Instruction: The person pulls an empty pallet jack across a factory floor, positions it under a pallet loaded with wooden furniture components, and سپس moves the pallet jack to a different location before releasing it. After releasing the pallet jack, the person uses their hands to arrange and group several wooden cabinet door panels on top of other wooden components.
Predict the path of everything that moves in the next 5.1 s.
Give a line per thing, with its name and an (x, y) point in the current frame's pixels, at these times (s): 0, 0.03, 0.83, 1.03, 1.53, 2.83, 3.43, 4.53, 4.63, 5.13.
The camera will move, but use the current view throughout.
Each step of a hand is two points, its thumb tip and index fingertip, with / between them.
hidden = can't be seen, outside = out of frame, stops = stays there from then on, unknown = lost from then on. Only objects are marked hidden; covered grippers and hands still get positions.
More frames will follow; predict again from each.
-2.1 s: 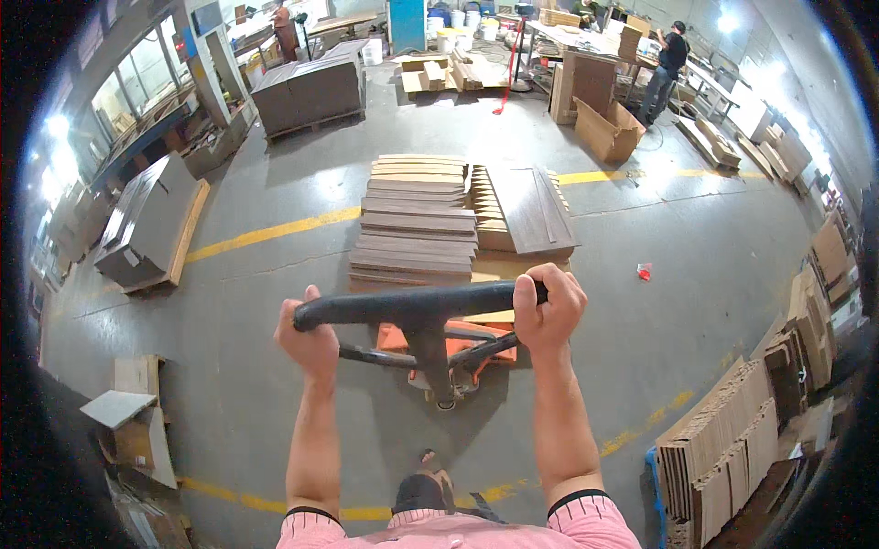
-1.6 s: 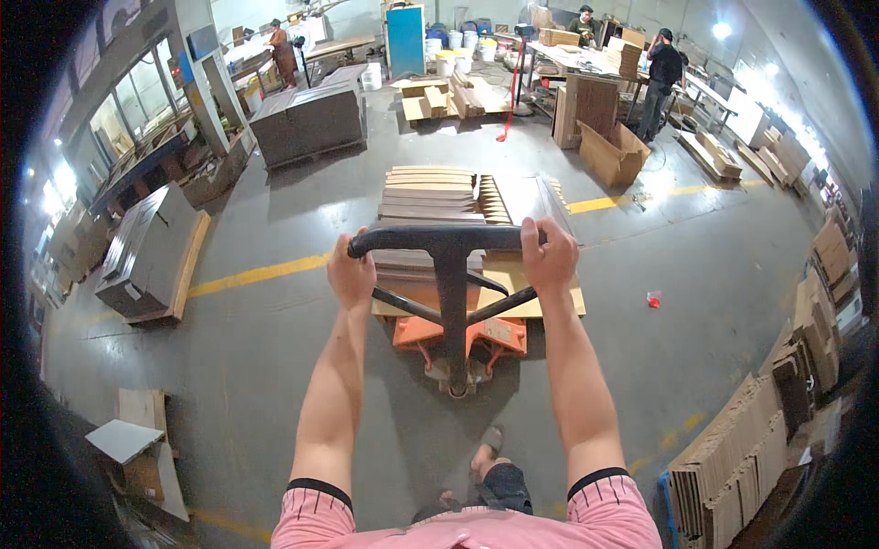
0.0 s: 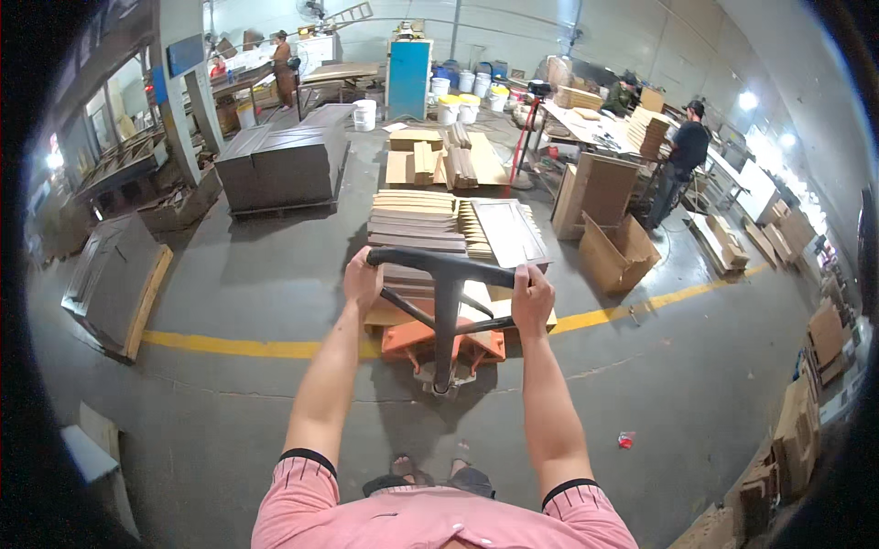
orange pallet jack: (444, 343) (445, 341) (458, 313) (458, 314) (451, 314) (448, 316) (442, 319) (445, 330) (445, 334) (439, 341)
pallet loaded with wooden strips: (460, 247) (463, 246) (490, 242) (487, 241) (463, 237) (456, 242) stops
left hand: (381, 258)/(379, 259) (381, 260)/(379, 262) (373, 360)/(370, 374) (373, 361)/(371, 376) (399, 373)/(394, 379) (410, 358)/(401, 371) (427, 373)/(413, 378) (432, 442)/(430, 429) (440, 410)/(433, 392) (370, 347)/(356, 324)
right hand: (527, 267)/(523, 277) (527, 268)/(523, 279) (493, 392)/(496, 400) (494, 392)/(498, 400) (492, 409)/(489, 397) (513, 393)/(523, 378) (522, 399)/(533, 381) (538, 441)/(542, 407) (520, 410)/(527, 373) (498, 209)/(506, 214)

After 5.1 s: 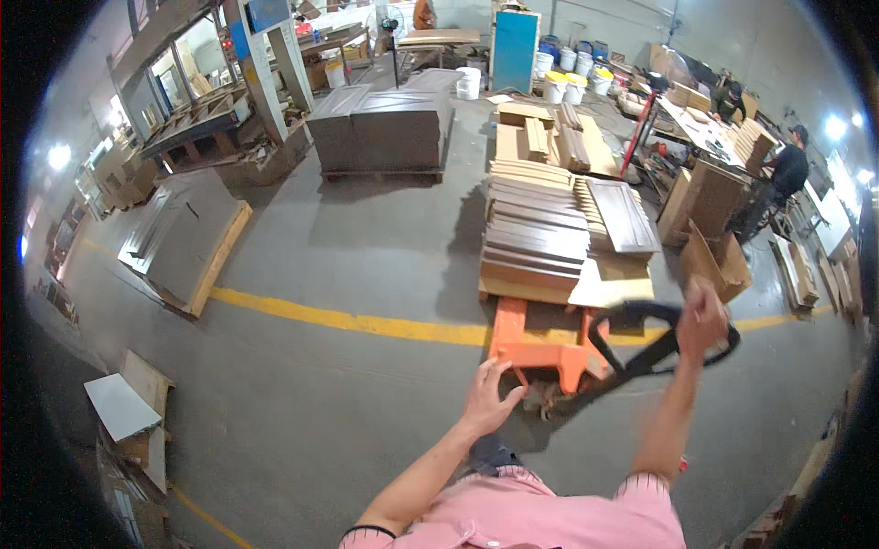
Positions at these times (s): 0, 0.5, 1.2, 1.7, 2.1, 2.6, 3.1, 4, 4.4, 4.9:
left hand: (520, 391)/(505, 363) (363, 416)/(357, 423) (376, 205)/(376, 210) (382, 219)/(378, 227) (396, 168)/(395, 172) (425, 119)/(424, 121) (438, 122)/(436, 126) stops
right hand: (698, 283)/(698, 284) (711, 308)/(712, 314) (494, 220)/(495, 227) (494, 200)/(492, 205) (495, 153)/(492, 157) (459, 171)/(455, 175) (493, 154)/(490, 159) (495, 159)/(492, 164) (492, 157)/(488, 162) (486, 160)/(482, 165)

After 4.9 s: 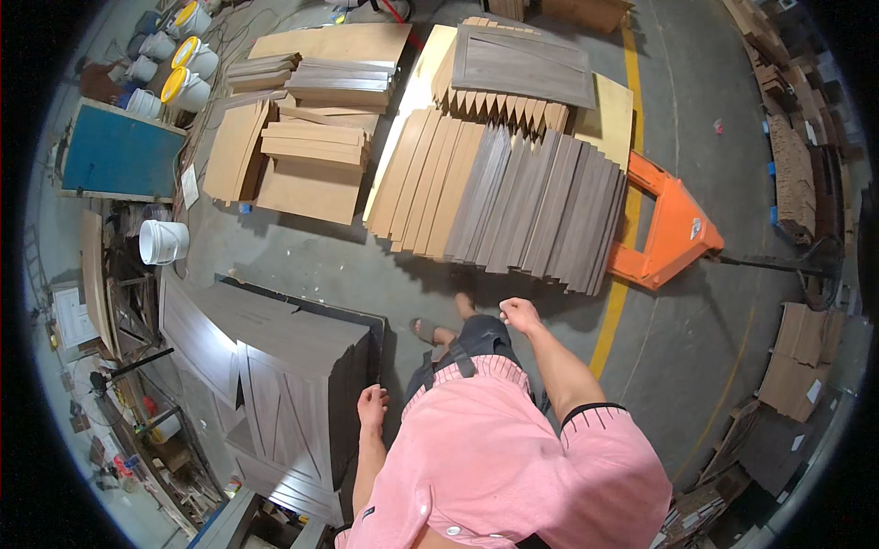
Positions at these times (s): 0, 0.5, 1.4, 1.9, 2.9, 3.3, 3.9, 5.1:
grey wood-grain strip with pointed end: hidden hidden hidden hidden (505, 200) (503, 204) (459, 224) (446, 238)
left hand: (378, 386)/(380, 387) (387, 394)/(390, 395) (400, 401)/(402, 400) (367, 402)/(371, 403) (425, 391)/(429, 400) (405, 349)/(407, 358) (396, 298)/(407, 296) (434, 304)/(428, 304)
right hand: (502, 304)/(502, 308) (497, 295)/(496, 299) (474, 271)/(476, 276) (491, 305)/(494, 306) (497, 213)/(512, 215) (496, 217)/(510, 219) (451, 233)/(450, 235) (447, 249)/(444, 249)

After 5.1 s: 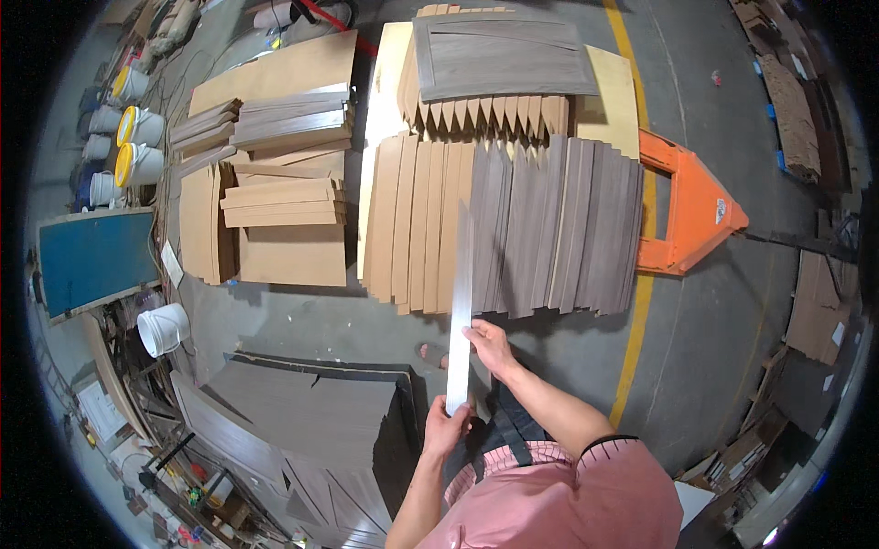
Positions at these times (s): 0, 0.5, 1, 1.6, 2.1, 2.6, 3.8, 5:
grey wood-grain strip with pointed end: (460, 309) (434, 335) (416, 360) (405, 367) (372, 333) (266, 471) (354, 523) (354, 523)
grey wood-grain strip with tan back: hidden hidden (452, 226) (448, 230) (398, 347) (263, 496) (342, 513) (331, 507)
grey framed cabinet door panel: (227, 436) (227, 436) (227, 436) (227, 436) (227, 436) (227, 436) (227, 436) (239, 464)
left hand: (467, 405)/(460, 403) (455, 415)/(447, 419) (450, 433)/(443, 437) (438, 446)/(436, 445) (412, 466)/(401, 459) (368, 526)/(357, 517) (369, 524)/(362, 523) (358, 508)/(347, 505)
right hand: (466, 329)/(461, 327) (475, 273)/(478, 271) (431, 253)/(444, 245) (439, 249)/(450, 247) (397, 388)/(386, 369) (300, 506)/(299, 497) (371, 519)/(358, 503) (278, 492)/(265, 489)

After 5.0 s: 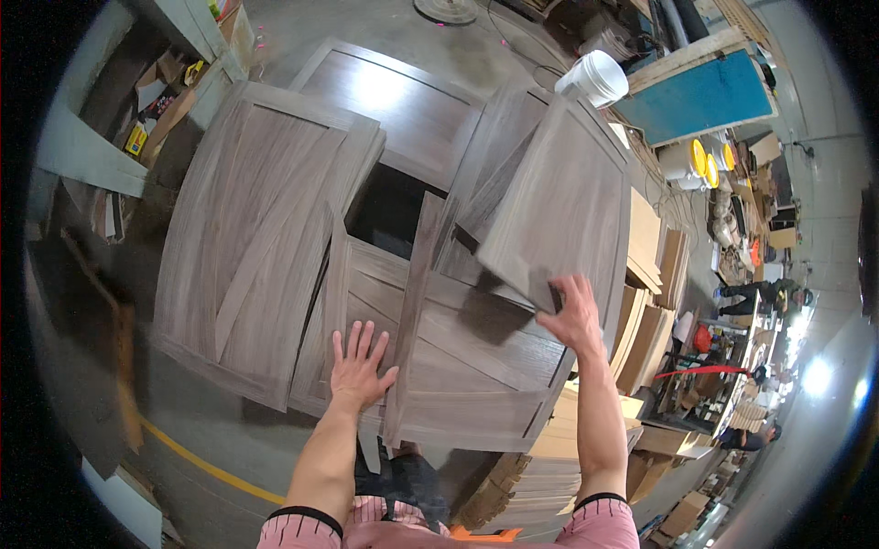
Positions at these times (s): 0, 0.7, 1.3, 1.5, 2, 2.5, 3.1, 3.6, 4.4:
grey wood-grain strip with tan back: (411, 318) (411, 318) (410, 324) (415, 327) (503, 379) (517, 376) (520, 371) (522, 365) (514, 380)
grey framed cabinet door panel: (560, 213) (496, 350) (499, 359) (501, 369) stops
left hand: (397, 370)/(385, 332) (400, 362)/(387, 329) (407, 365)/(382, 346) (417, 363)/(399, 357) (497, 431)/(488, 417) (520, 340)/(556, 323) (526, 345)/(561, 316) (527, 342)/(553, 307) (535, 338)/(554, 310)
right hand: (545, 314)/(554, 284) (441, 469)/(443, 450) (460, 470)/(462, 456) (465, 477)/(486, 465) (485, 447)/(516, 437) (506, 419)/(528, 415) (510, 420)/(531, 416) (507, 419)/(528, 415) (502, 412)/(529, 407)

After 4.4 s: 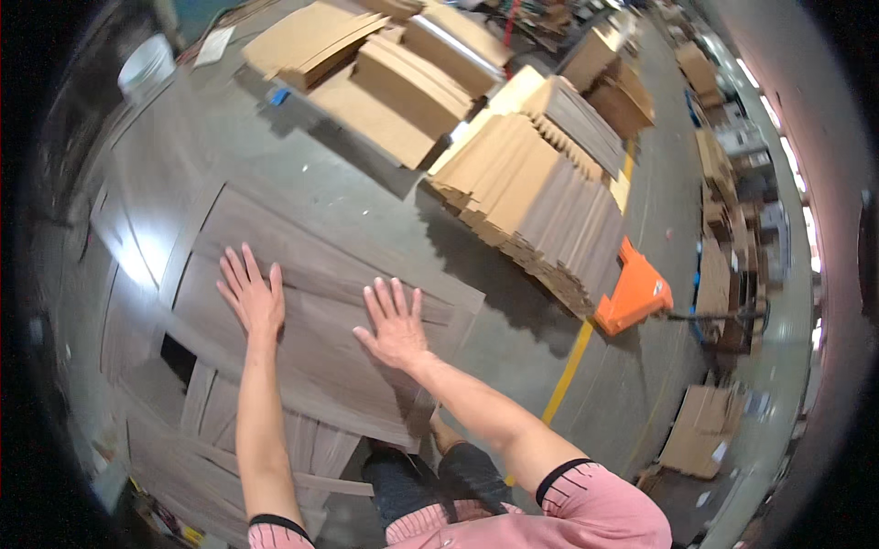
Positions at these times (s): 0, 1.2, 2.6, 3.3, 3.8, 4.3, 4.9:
grey wood-grain strip with pointed end: (291, 479) (250, 467) (305, 351) (303, 349) (317, 345) (309, 338) (310, 339)
grey wood-grain strip with tan back: (336, 291) (329, 275) (329, 275) (329, 275) (339, 269) (331, 256) (334, 262)
grey framed cabinet door panel: (316, 309) (316, 309) (316, 309) (300, 306) (310, 301) (305, 289) (306, 293)
grey cabinet door panel with diagonal braces: (206, 487) (206, 487) (206, 487) (206, 487) (206, 487) (224, 502) (225, 504)
left hand: (277, 267)/(244, 242) (275, 457)/(267, 457) (305, 320)/(271, 291) (306, 329)/(279, 303) (334, 500)/(322, 518) (297, 497)/(317, 506) (310, 513)/(324, 513)
right hand: (365, 324)/(371, 286) (386, 455)/(382, 431) (405, 403)/(408, 369) (390, 388)/(393, 355) (387, 373)/(389, 336) (385, 362)/(387, 323) (386, 368)/(389, 328)

